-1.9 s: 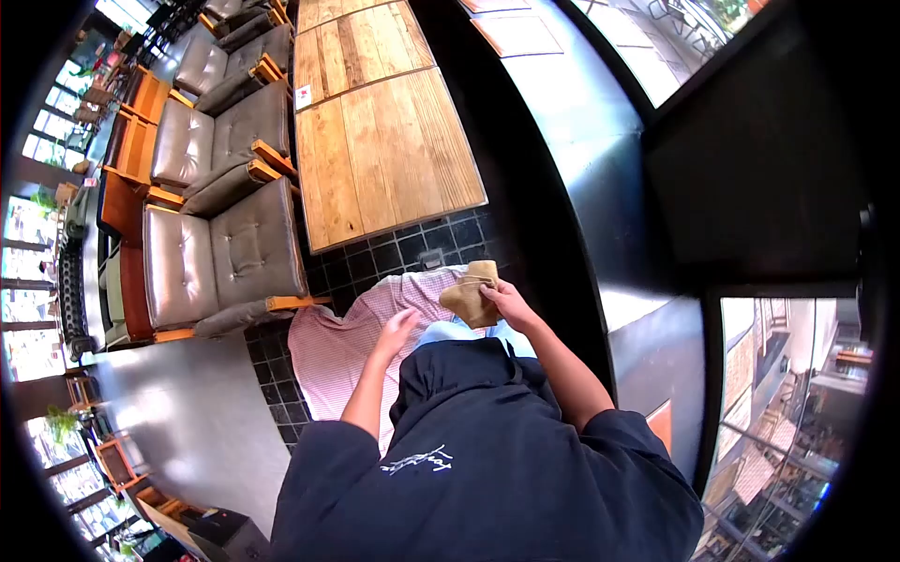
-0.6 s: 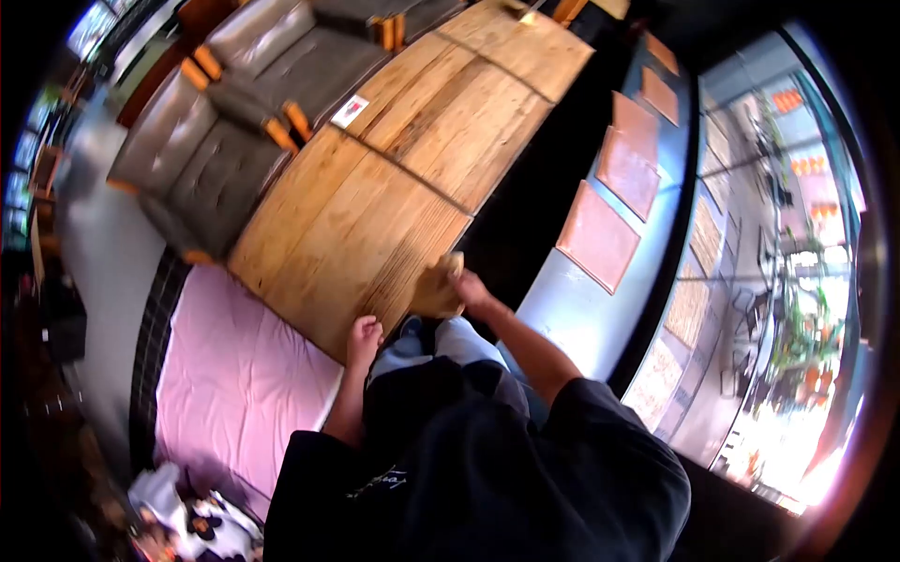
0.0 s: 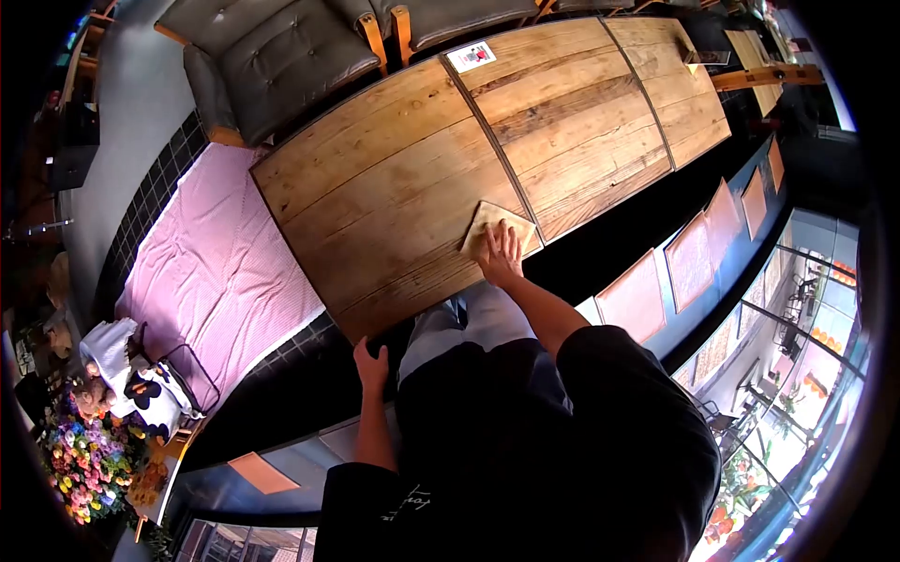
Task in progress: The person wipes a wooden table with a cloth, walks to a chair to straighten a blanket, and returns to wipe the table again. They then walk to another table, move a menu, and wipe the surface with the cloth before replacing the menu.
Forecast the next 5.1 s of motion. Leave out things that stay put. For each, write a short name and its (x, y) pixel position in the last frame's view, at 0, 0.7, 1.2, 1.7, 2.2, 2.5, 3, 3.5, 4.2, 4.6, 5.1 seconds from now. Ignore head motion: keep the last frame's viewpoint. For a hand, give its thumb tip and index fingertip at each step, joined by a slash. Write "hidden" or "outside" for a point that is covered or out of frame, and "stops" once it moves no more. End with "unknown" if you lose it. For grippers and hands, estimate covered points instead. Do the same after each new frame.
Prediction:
tan cleaning cloth: (496, 233) (482, 125) (402, 242) (526, 186) (531, 260) (440, 306) (573, 228) (562, 226) (648, 150) (697, 129) (661, 92)
left hand: (382, 347)/(363, 335) (395, 338)/(378, 308) (391, 338)/(378, 310) (395, 337)/(378, 310) (369, 305)/(338, 298) (368, 317)/(340, 298) (365, 322)/(349, 301) (495, 288)/(486, 276) (549, 239)/(538, 227) (649, 188)/(638, 182) (606, 253)/(595, 256)
right hand: (477, 257)/(488, 226) (463, 150)/(468, 121) (416, 267)/(392, 255) (509, 212)/(519, 185) (537, 247)/(533, 250) (451, 293)/(444, 302) (569, 218)/(572, 223) (565, 212)/(566, 219) (638, 167)/(641, 154) (684, 133)/(688, 128) (665, 110)/(662, 95)

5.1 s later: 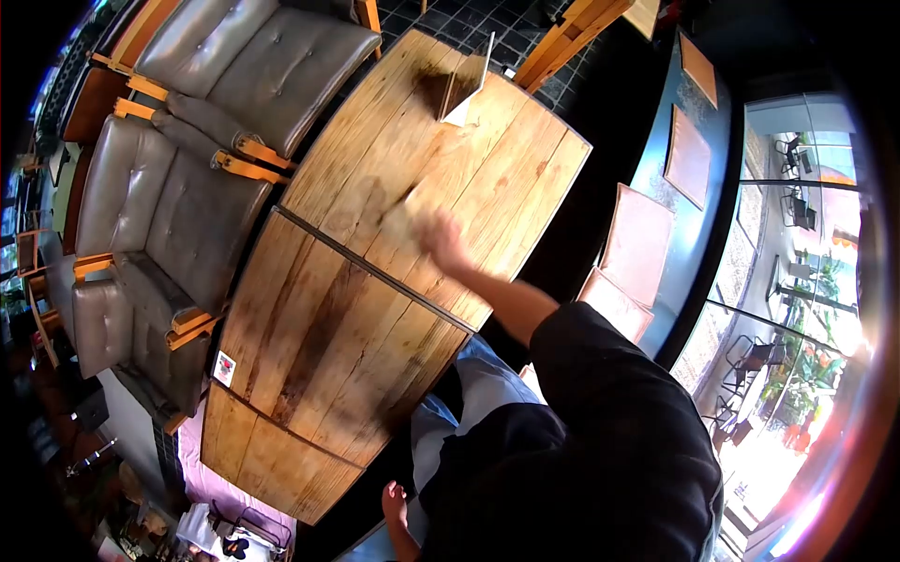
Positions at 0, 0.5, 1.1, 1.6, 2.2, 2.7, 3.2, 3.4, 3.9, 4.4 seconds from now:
tan cleaning cloth: (413, 222) (473, 346) (530, 369) (483, 363) (511, 342) (469, 362) (410, 431) (370, 464) outside outside
left hand: (395, 484)/(395, 479) (346, 428)/(339, 408) outside unknown
right hand: (430, 248)/(416, 227) (479, 361)/(469, 355) (524, 368)/(525, 361) (479, 359)/(483, 354) (499, 344)/(506, 332) (447, 365)/(459, 351) (402, 435)/(401, 420) (357, 468)/(358, 458) outside outside

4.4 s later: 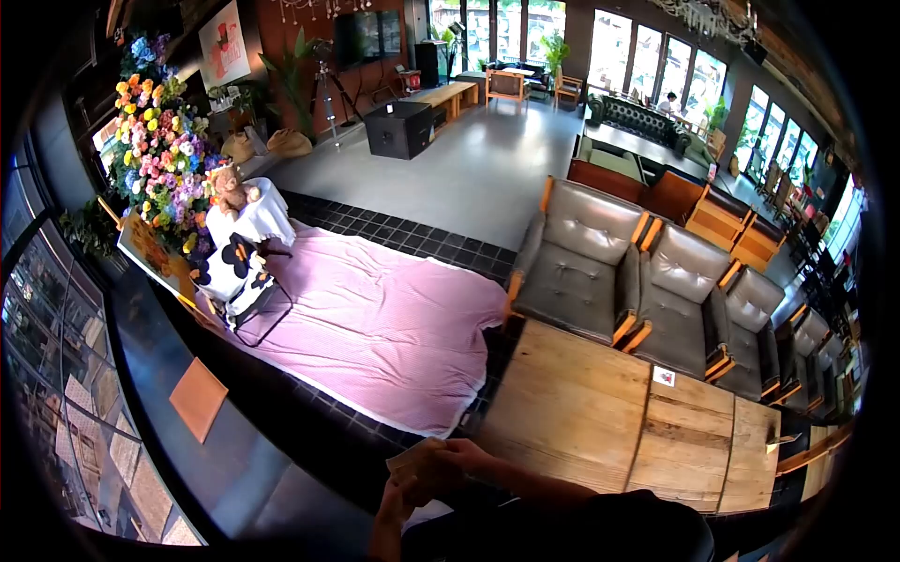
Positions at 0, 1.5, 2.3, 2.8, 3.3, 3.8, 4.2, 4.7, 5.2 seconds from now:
tan cleaning cloth: (419, 468) (294, 270) (403, 146) (408, 128) (455, 102) (453, 94) (475, 82) (491, 80) (502, 76)
left hand: (414, 476)/(415, 462) (292, 269)/(295, 268) (400, 146)/(402, 147) (408, 126)/(408, 129) (452, 100)/(455, 102) (453, 93)/(454, 95) (474, 81)/(475, 82) (490, 79)/(490, 80) (502, 75)/(502, 76)
right hand: (431, 454)/(427, 452) (407, 340)/(411, 339) (428, 229)/(430, 237) (445, 195)/(447, 199) (449, 187)/(450, 189) (478, 123)/(476, 127) (473, 143)/(475, 148) (498, 128)/(498, 130) (509, 121)/(509, 123)

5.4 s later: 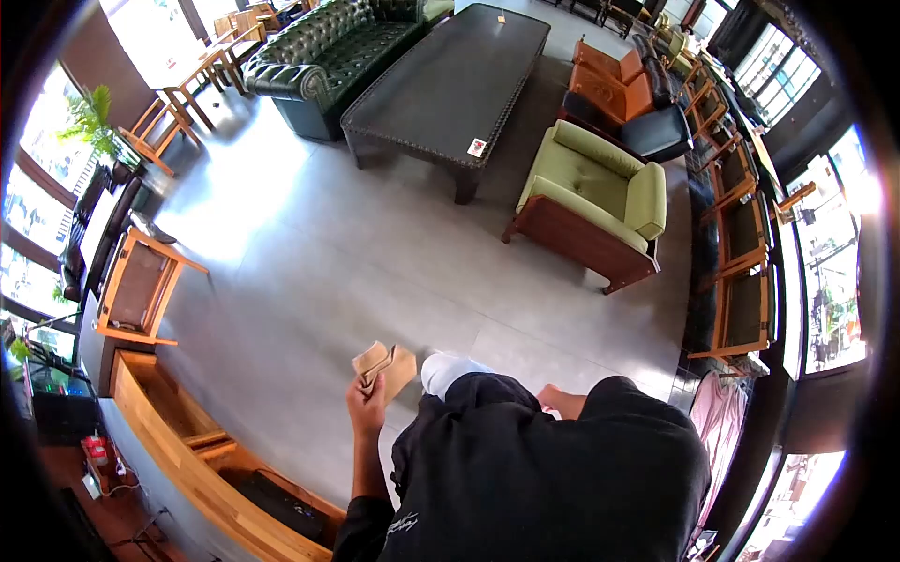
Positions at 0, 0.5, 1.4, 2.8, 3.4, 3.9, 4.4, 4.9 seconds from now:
tan cleaning cloth: (384, 370) (262, 293) (150, 222) (120, 215) (114, 243) (115, 251) (121, 232) (111, 251)
left hand: (379, 375)/(380, 368) (263, 298)/(262, 293) (147, 224)/(150, 223) (119, 216)/(121, 215) (112, 242)/(114, 244) (114, 249)/(116, 251) (120, 232)/(122, 231) (109, 248)/(110, 251)
right hand: (533, 408)/(537, 409) (370, 271)/(375, 276) (279, 259)/(286, 263) (190, 220)/(191, 224) (218, 224)/(220, 226) (192, 240)/(193, 240) (223, 229)/(227, 229) (185, 241)/(190, 238)

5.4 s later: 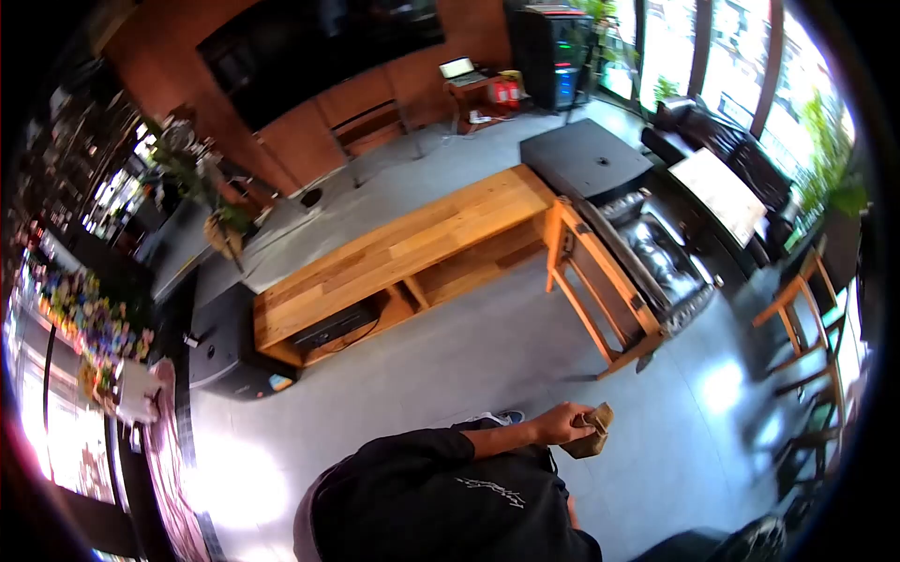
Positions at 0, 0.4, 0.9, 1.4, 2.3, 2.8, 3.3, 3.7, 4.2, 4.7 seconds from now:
tan cleaning cloth: (588, 431) (638, 436) (714, 373) (755, 341) hidden hidden hidden hidden hidden hidden
left hand: (593, 432)/(599, 422) (643, 436)/(647, 431) (717, 375)/(719, 373) (754, 336)/(755, 333) (730, 300)/(726, 301) (745, 280)/(742, 280) (747, 268)/(743, 265) (751, 261)/(748, 254) (771, 246)/(766, 248) (766, 242)/(762, 242)
right hand: (573, 475)/(568, 479) (665, 480)/(659, 483) (745, 452)/(740, 453) (736, 478)/(732, 477) (764, 403)/(761, 404) (782, 367)/(779, 367) (807, 321)/(798, 321) (806, 298)/(802, 300) (795, 282)/(795, 286) (797, 291)/(797, 297)

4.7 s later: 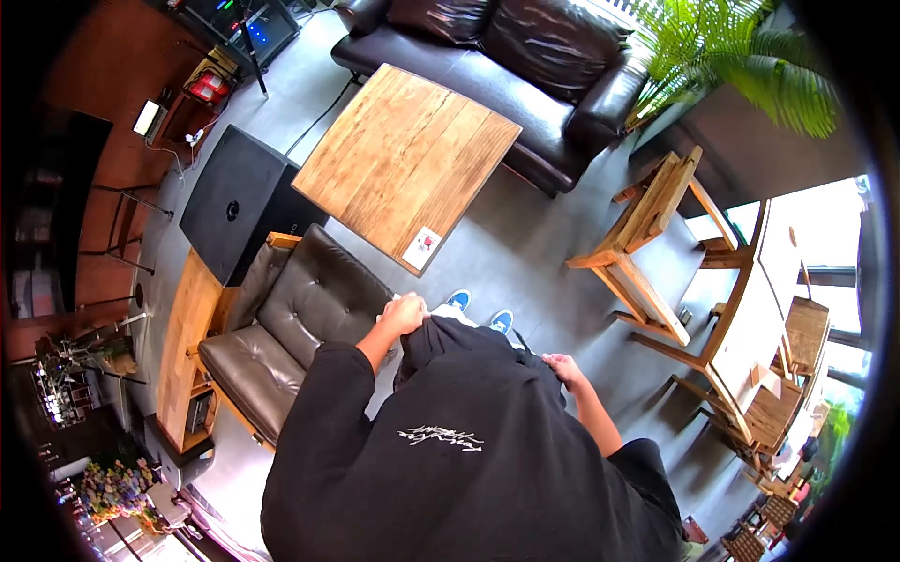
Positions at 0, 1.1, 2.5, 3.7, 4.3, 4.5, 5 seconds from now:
tan cleaning cloth: hidden (431, 178) (430, 145) (389, 115) (413, 156) (398, 131) (406, 152)
left hand: (425, 311)/(417, 310) (403, 167)/(404, 160) (431, 190)/(395, 173) (422, 161)/(379, 173) (403, 210)/(363, 207) stops
right hand: (543, 356)/(542, 367) (444, 167)/(437, 186) (434, 157)/(420, 146) (385, 126)/(376, 112) (418, 163)/(401, 155) (396, 138)/(385, 124) (414, 160)/(397, 150)

